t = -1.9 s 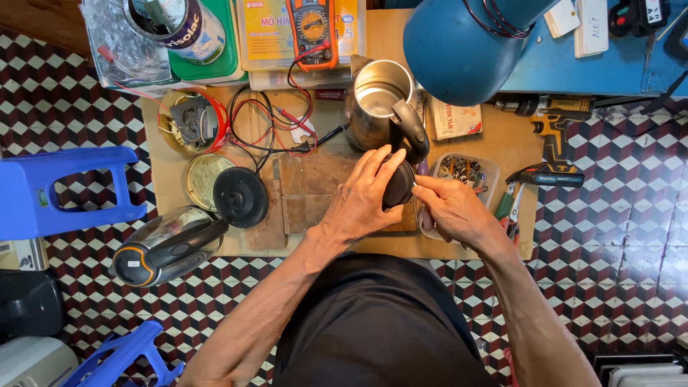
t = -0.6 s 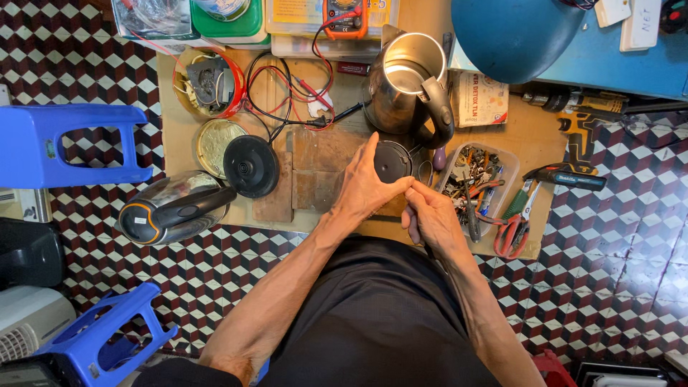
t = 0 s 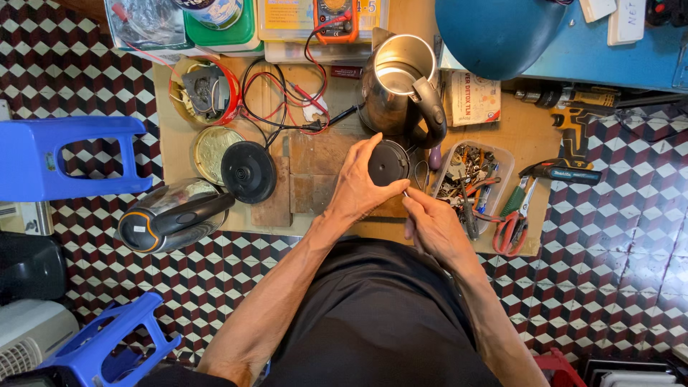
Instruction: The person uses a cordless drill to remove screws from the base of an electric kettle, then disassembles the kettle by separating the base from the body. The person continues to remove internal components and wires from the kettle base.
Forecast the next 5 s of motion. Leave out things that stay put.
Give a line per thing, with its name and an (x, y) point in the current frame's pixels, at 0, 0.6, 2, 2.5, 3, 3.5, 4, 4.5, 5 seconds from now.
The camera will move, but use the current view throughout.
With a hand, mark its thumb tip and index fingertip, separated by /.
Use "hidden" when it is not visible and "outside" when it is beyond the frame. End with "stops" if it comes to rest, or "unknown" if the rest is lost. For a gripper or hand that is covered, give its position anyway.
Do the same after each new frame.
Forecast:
round black inner lid cover: (387, 163) (394, 163) (419, 175) (421, 176) (416, 173) (414, 179) (416, 181) (418, 188) (420, 193)
round black kettle lid housing: (405, 161) (415, 157) (440, 163) (441, 163) (436, 162) (435, 169) (435, 169) (437, 177) (438, 179)
black-handled screwdriver: (417, 236) (428, 191) (420, 229) (419, 228) (421, 225) (421, 228) (422, 227) (420, 234) (421, 239)
left hand: (406, 183)/(378, 131) (404, 189)/(391, 125) (432, 204)/(411, 143) (430, 203)/(413, 145) (428, 203)/(411, 145) (423, 206)/(407, 150) (424, 208)/(408, 154) (426, 216)/(411, 161) (428, 219)/(412, 167)
right hand: (409, 201)/(399, 191) (436, 167)/(427, 153) (459, 162)/(418, 165) (460, 162)/(423, 158) (451, 164)/(432, 161) (445, 165)/(426, 161) (444, 169)/(424, 165) (448, 176)/(425, 168) (452, 181)/(422, 169)

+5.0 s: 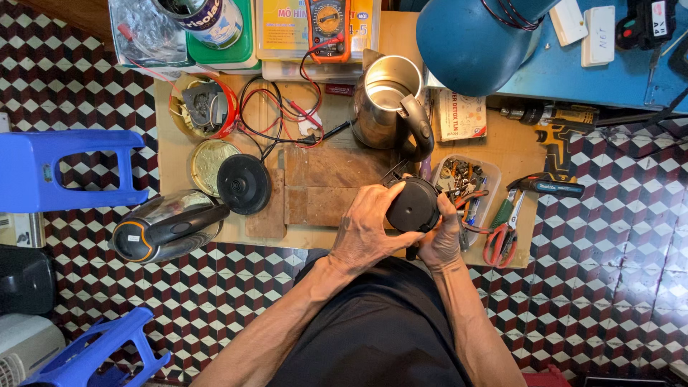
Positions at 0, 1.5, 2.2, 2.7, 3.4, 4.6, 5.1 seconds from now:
round black inner lid cover: (411, 206) (397, 183) (401, 183) (400, 186) (397, 187) (328, 187) (337, 185)
round black kettle lid housing: (429, 193) (414, 169) (419, 170) (420, 173) (418, 169) (401, 207) (404, 223)
black plastic pronged latch: hidden hidden hidden hidden hidden (396, 203) (397, 221)
black-handled screwdriver: (412, 252) (404, 240) (403, 240) (402, 238) (400, 239) (405, 261) (407, 278)
left hand: (418, 233)/(403, 182) (412, 206)/(386, 162) (415, 208)/(390, 161) (412, 212)/(392, 162) (411, 211)/(387, 164) (304, 186)/(335, 177) (312, 183)/(331, 183)
right hand: (442, 195)/(414, 183) (436, 166)/(397, 171) (438, 172)/(402, 173) (437, 175)/(407, 170) (440, 174)/(409, 170) (432, 194)/(399, 198) (436, 214)/(410, 218)

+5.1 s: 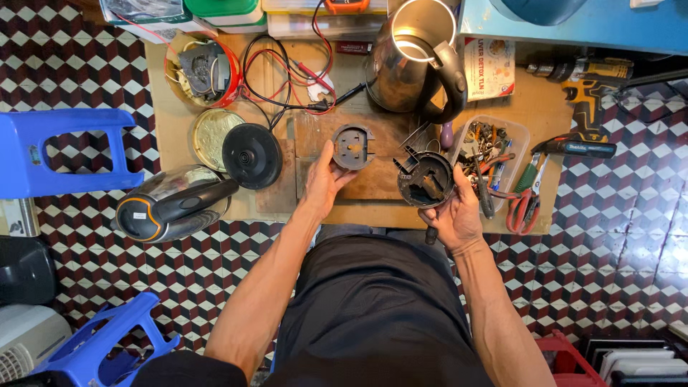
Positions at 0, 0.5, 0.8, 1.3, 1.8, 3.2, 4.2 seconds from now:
round black kettle lid housing: (426, 180) (420, 166) (419, 159) (411, 156) (397, 162) (402, 158) (402, 158)
black plastic pronged latch: (419, 177) (412, 163) (409, 157) (404, 157) (392, 161) (391, 158) (397, 160)
black-handled screwdriver: (431, 233) (442, 208) (441, 191) (429, 178) (417, 190) (361, 137) (361, 137)
small metal spring: hidden hidden (396, 158) (393, 153) (376, 158) (377, 191) (431, 196)
left hand: (327, 145)/(345, 146) (359, 161)/(359, 150) (394, 164)/(389, 148) (390, 157)/(385, 154) (376, 161)/(371, 162) (374, 182)/(378, 196) (394, 177)/(399, 153)
right hand: (460, 168)/(434, 173) (431, 168)/(421, 173) (426, 162)/(418, 165) (416, 165)/(411, 159) (405, 172)/(407, 163) (382, 194)/(381, 188) (439, 193)/(434, 192)

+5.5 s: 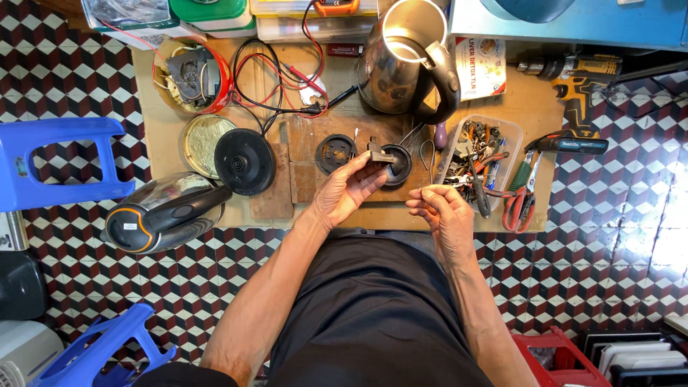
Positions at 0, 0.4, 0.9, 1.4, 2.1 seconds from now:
black plastic pronged latch: (381, 156) (383, 158) (381, 155) (380, 151) (400, 159)
small metal spring: (419, 193) (419, 193) (424, 189) (422, 190) (423, 175)
left hand: (362, 157)/(370, 155) (364, 159)/(374, 156) (362, 151)/(377, 154) (365, 145)/(375, 153) (385, 158)/(391, 161)
right hand: (430, 192)/(424, 190) (429, 193)/(425, 190) (435, 188)/(429, 187) (434, 189)/(425, 189) (429, 183)/(427, 172)

